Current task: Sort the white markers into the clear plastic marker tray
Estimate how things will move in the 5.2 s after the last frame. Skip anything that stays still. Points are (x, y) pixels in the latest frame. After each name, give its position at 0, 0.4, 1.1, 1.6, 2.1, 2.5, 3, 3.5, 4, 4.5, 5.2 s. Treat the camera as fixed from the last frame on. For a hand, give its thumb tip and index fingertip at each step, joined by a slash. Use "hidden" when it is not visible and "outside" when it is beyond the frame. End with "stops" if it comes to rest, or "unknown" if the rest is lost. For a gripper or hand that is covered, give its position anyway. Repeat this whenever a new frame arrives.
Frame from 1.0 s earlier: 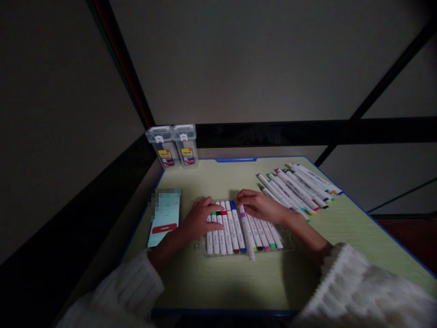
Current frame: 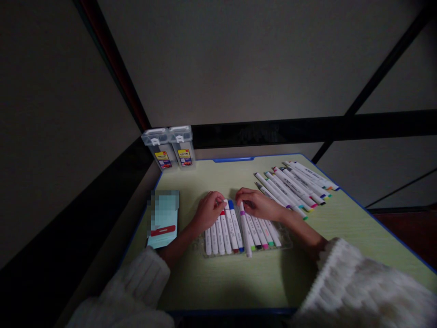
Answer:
white marker with purple band: (245, 229) (245, 229) (240, 232) (237, 235) (237, 235) (239, 222) (231, 226) stops
white marker with brown end: (231, 227) (231, 225) (225, 220) (222, 216) stops
left hand: (223, 204)/(225, 202) (227, 209)/(226, 201) (224, 199)/(220, 195) (218, 195)/(214, 192) stops
right hand: (249, 206)/(239, 211) (248, 205)/(239, 211) (246, 217)/(241, 215) (248, 221)/(244, 219) (250, 219)/(246, 216) (242, 197)/(242, 192) (228, 208)/(227, 201) (228, 221)/(222, 203) (227, 219)/(222, 204) (231, 205)/(224, 202) (229, 201)/(229, 200)

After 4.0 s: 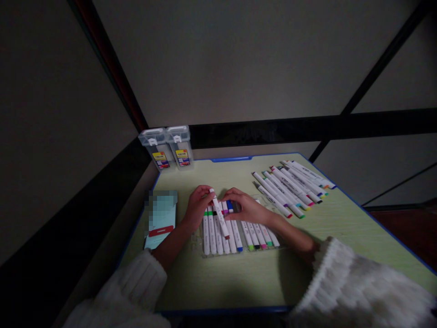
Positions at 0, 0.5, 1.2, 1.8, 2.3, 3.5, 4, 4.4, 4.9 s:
right hand: (226, 218)/(220, 204) (229, 204)/(222, 201) (227, 200)/(228, 199) (226, 202)/(226, 199) (226, 212)/(226, 200) (230, 241)/(221, 203) (230, 245)/(220, 203) (230, 244)/(220, 205) (229, 231)/(222, 205)

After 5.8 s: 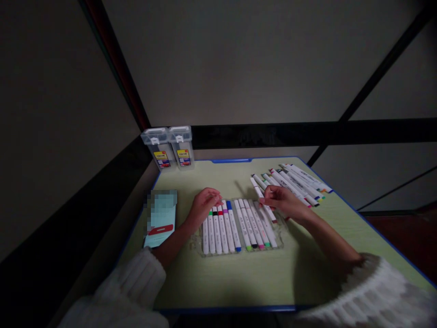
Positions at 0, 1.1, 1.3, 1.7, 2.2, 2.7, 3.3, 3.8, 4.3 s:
white marker with brown end: (265, 202) (271, 198) (271, 198) (270, 199) (262, 209) (251, 210) (252, 214) stops
white marker with mint green end: (259, 223) (259, 223) (259, 223) (259, 223) (259, 223) (259, 223) (259, 223) (262, 221) (273, 216)
left hand: (220, 196)/(219, 195) (231, 220)/(232, 205) (231, 226)/(236, 206) (232, 226)/(235, 205) (252, 192)/(251, 187) (245, 189)/(241, 189) (248, 191)/(245, 191) stops
right hand: (258, 200)/(269, 200) (267, 198)/(277, 200) (267, 198)/(277, 200) (266, 200)/(275, 201) (259, 209)/(268, 209) (263, 200)/(255, 200) (256, 201)/(248, 201) (255, 199)/(251, 200) (263, 193)/(262, 193)

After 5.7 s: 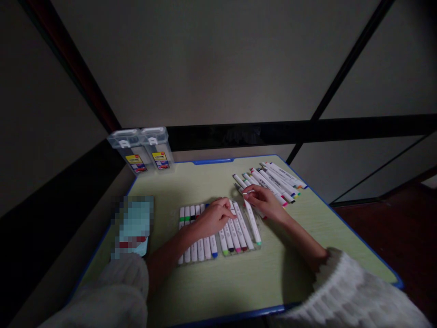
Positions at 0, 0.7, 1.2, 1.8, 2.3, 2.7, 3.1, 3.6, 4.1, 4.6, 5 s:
white marker with mint green end: (252, 220) (248, 227) (250, 225) (251, 223) (252, 228) stops
white marker with pale gray end: (243, 225) (243, 225) (243, 225) (243, 225) (243, 225) (243, 225) (247, 226) (248, 228) (250, 227) (252, 224) (243, 204)
left hand: (228, 215)/(240, 221) (228, 215)/(241, 221) (227, 215)/(241, 220) (228, 215)/(240, 221) (228, 215)/(241, 220) (228, 215)/(241, 220) (229, 216)/(241, 222) (231, 216)/(242, 223) (231, 216)/(244, 223) (228, 216)/(241, 220) (234, 206)/(239, 208)
right hand: (243, 196)/(244, 196) (247, 202)/(245, 197) (248, 227)/(241, 196) (246, 226)/(241, 199) (247, 205)/(239, 201) (244, 204)/(234, 203) (245, 203)/(236, 204) (244, 203)/(237, 205) (243, 201)/(241, 203) (242, 204)/(244, 200) (253, 190)/(254, 189)

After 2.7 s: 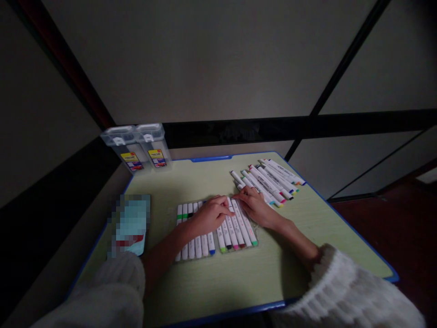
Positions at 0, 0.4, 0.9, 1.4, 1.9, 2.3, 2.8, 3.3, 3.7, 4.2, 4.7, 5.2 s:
white marker with pale gray end: (241, 223) (242, 225) (242, 227) (244, 227) (245, 225) (238, 203) (234, 195) (229, 202) (242, 218) (248, 226) (247, 217) (244, 224)
left hand: (225, 213)/(238, 218) (226, 214)/(238, 220) (228, 214)/(239, 221) (228, 214)/(241, 221) (225, 214)/(238, 218) (231, 204)/(236, 206) (223, 193)/(221, 195) (220, 192)/(218, 188) (229, 200)/(223, 199) (231, 205)/(232, 202) stops
right hand: (241, 202)/(231, 201) (242, 201)/(233, 201) (241, 201)/(235, 203) (240, 198)/(238, 201) (239, 202)/(241, 198) (250, 187)/(250, 186) (247, 193)/(252, 194) (238, 210)/(247, 209) (237, 214)/(244, 214) (237, 214)/(244, 208) (243, 206)/(238, 191) (242, 216)/(234, 199)

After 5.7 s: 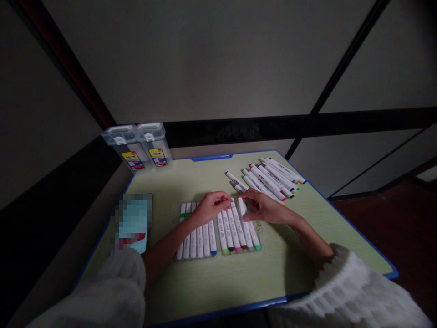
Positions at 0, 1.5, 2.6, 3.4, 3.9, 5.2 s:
clear plastic hinged marker tray: (216, 229) (216, 229) (216, 229) (216, 229) (216, 228) (235, 223)
left hand: (231, 204)/(233, 204) (226, 206)/(235, 201) (237, 247)/(244, 222) (183, 200)/(180, 207) (182, 195)/(182, 204) (224, 227)/(226, 217)
right hand: (243, 220)/(235, 200) (242, 224)/(236, 203) (241, 221)/(237, 199) (255, 235)/(260, 218) (261, 238)/(266, 218) (241, 245)/(261, 212)

